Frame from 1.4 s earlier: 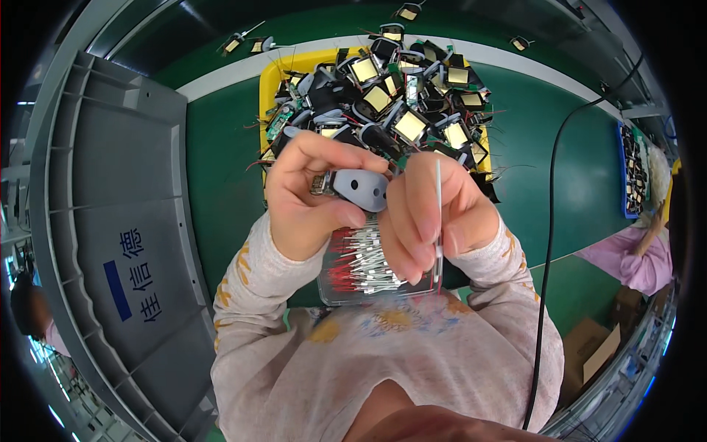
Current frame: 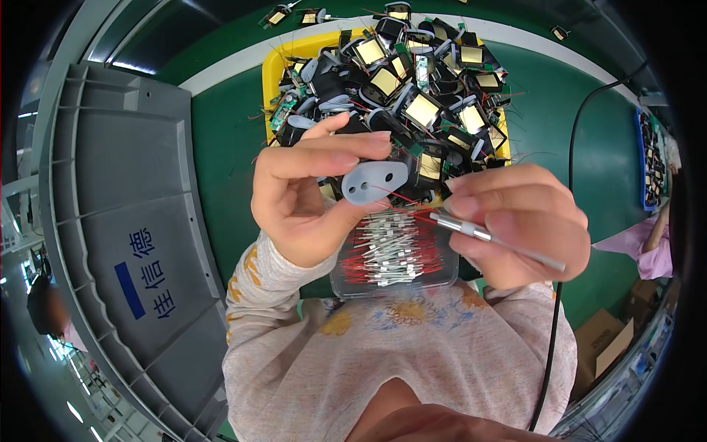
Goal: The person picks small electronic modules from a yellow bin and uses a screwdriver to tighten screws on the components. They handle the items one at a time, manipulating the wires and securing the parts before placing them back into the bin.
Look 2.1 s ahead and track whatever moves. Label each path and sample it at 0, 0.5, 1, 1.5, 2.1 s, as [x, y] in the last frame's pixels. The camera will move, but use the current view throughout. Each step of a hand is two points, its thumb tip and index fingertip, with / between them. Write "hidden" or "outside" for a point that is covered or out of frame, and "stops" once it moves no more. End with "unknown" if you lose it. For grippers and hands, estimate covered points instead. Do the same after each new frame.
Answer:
slim silver screwdriver: [493, 240] [505, 187] [508, 201] [482, 247] [474, 241]
thin red wire lead: [409, 201] [422, 193] [426, 192] [413, 198] [411, 196]
left hand: [385, 198]/[337, 159] [398, 212]/[351, 171] [391, 201]/[353, 167] [388, 196]/[342, 165] [384, 187]/[339, 165]
right hand: [442, 236]/[496, 213] [469, 193]/[507, 165] [467, 199]/[514, 181] [428, 225]/[496, 214] [435, 225]/[483, 212]

